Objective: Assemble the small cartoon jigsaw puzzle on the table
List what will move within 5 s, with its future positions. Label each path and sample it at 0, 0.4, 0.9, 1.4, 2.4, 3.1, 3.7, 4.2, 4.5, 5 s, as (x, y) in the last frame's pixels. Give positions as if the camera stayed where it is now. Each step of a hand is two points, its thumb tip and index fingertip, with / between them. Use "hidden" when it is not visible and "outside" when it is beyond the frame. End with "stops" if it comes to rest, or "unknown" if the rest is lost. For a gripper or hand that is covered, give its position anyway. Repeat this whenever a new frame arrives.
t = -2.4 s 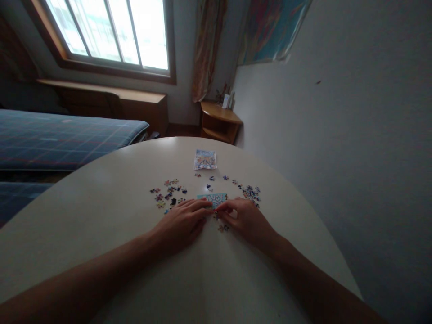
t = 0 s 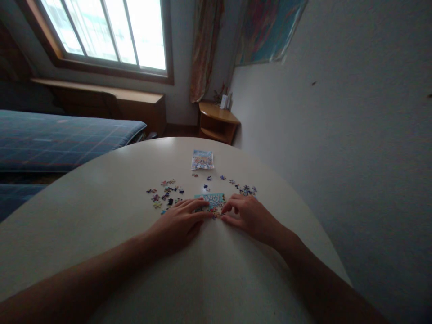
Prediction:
multicolored puzzle piece: (171, 182) (171, 182) (171, 182) (171, 182) (174, 183) (175, 185) (203, 204) (207, 206) (205, 209) (208, 214)
left hand: (197, 220)/(217, 216) (198, 220)/(217, 215) (198, 219)/(216, 215) (193, 205)/(199, 199) (175, 183)/(178, 184) (177, 186)/(179, 185) (201, 204)/(201, 204) (202, 206)/(205, 207) (202, 209)/(204, 210) (204, 217)/(205, 222)
right hand: (224, 218)/(223, 215) (222, 216)/(219, 219) (221, 218)/(220, 221) (221, 212)/(218, 213) (224, 205)/(218, 200) (224, 204)/(218, 200) (214, 210)/(211, 199) (211, 212)/(207, 202) (214, 210)/(203, 201) (214, 210)/(211, 210)

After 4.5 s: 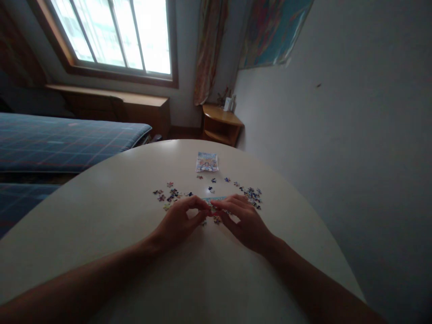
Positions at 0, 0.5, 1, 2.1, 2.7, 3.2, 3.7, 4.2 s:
left hand: (208, 211)/(209, 212) (209, 219)/(210, 224) (212, 226)/(221, 218) (210, 231)/(222, 222) stops
right hand: (219, 212)/(209, 203) (219, 211)/(217, 212) (228, 201)/(225, 198) (223, 209)/(219, 209) (223, 208)/(218, 207) (224, 210)/(220, 210) (225, 207)/(224, 198) (224, 209)/(223, 197)

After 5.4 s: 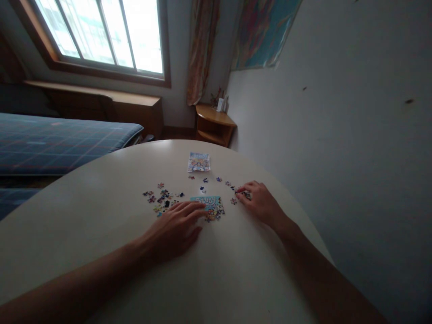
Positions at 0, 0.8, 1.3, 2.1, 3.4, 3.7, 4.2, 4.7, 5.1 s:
yellowish patterned puzzle piece: (234, 202) (232, 214) (222, 230) (217, 226) stops
right hand: (238, 194)/(236, 193) (233, 217)/(233, 215) (223, 233)/(224, 224) (220, 228)/(219, 225) (221, 224)/(215, 227) (233, 206)/(228, 205) (243, 198)/(244, 195) (229, 195)/(229, 183) (228, 199)/(222, 188)

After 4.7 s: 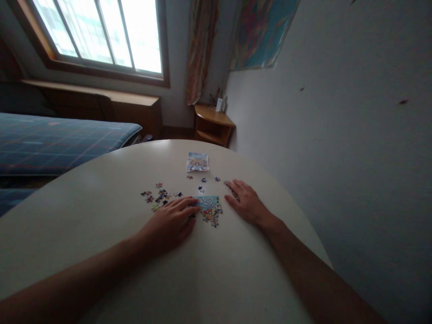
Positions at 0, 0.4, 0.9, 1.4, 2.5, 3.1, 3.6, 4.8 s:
pinkish puzzle piece: (190, 177) (190, 177) (190, 177) (190, 177) (190, 177) (190, 178) hidden (180, 187)
left hand: (192, 218)/(202, 210) (193, 218)/(202, 210) (193, 220)/(204, 210) (196, 219)/(202, 211) (164, 185)/(166, 184) (186, 191)/(191, 181) (181, 194)/(187, 187) (156, 196)/(156, 200)

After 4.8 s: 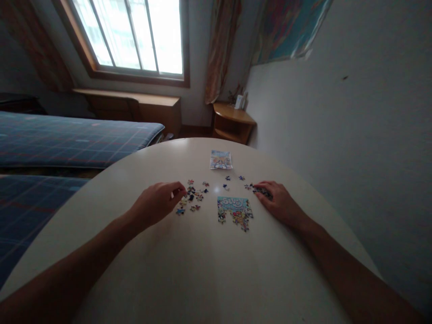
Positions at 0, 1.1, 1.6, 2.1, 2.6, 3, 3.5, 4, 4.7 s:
partly assembled cartoon puzzle: (234, 208) (234, 208) (234, 208) (234, 208) (234, 207) (226, 203) stops
dark multicolored puzzle piece: (195, 208) (209, 217) (209, 223) (222, 220) (232, 208) (234, 208) (229, 215) (229, 215) (235, 221)
left hand: (185, 192)/(184, 195) (209, 222)/(209, 222) (206, 222)/(213, 220) (220, 223)/(216, 213) (217, 234)/(231, 224) (213, 225)/(220, 220) stops
right hand: (257, 193)/(254, 187) (257, 193)/(254, 187) (258, 193)/(255, 185) (224, 227)/(216, 214) (235, 211)/(228, 204) (236, 213)/(231, 206) (236, 221)/(228, 218) (236, 220)/(228, 217) (238, 222)/(238, 223)

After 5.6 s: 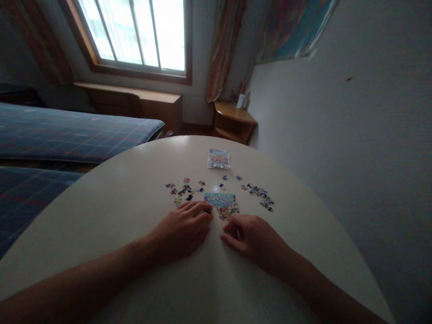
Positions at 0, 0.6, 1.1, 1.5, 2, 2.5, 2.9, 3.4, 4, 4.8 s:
black and white patterned puzzle piece: (266, 204) (266, 204) (266, 204) (266, 204) (265, 204) (260, 212) (235, 208) (226, 215) stops
left hand: (205, 227)/(214, 222) (206, 228)/(218, 221) (204, 226)/(215, 220) (204, 227)/(214, 220) (204, 227)/(214, 220) (204, 227)/(214, 220) (206, 226)/(217, 218) (215, 230)/(225, 223) (212, 223)/(222, 220) (207, 230)/(220, 223)
right hand: (225, 237)/(226, 235) (225, 228)/(228, 227) (271, 191)/(267, 190) (268, 194)/(267, 194) (265, 206)/(269, 208) (263, 216)/(263, 214) (232, 210)/(234, 205) (227, 217)/(228, 209) (223, 223)/(220, 212) (227, 224)/(224, 216)

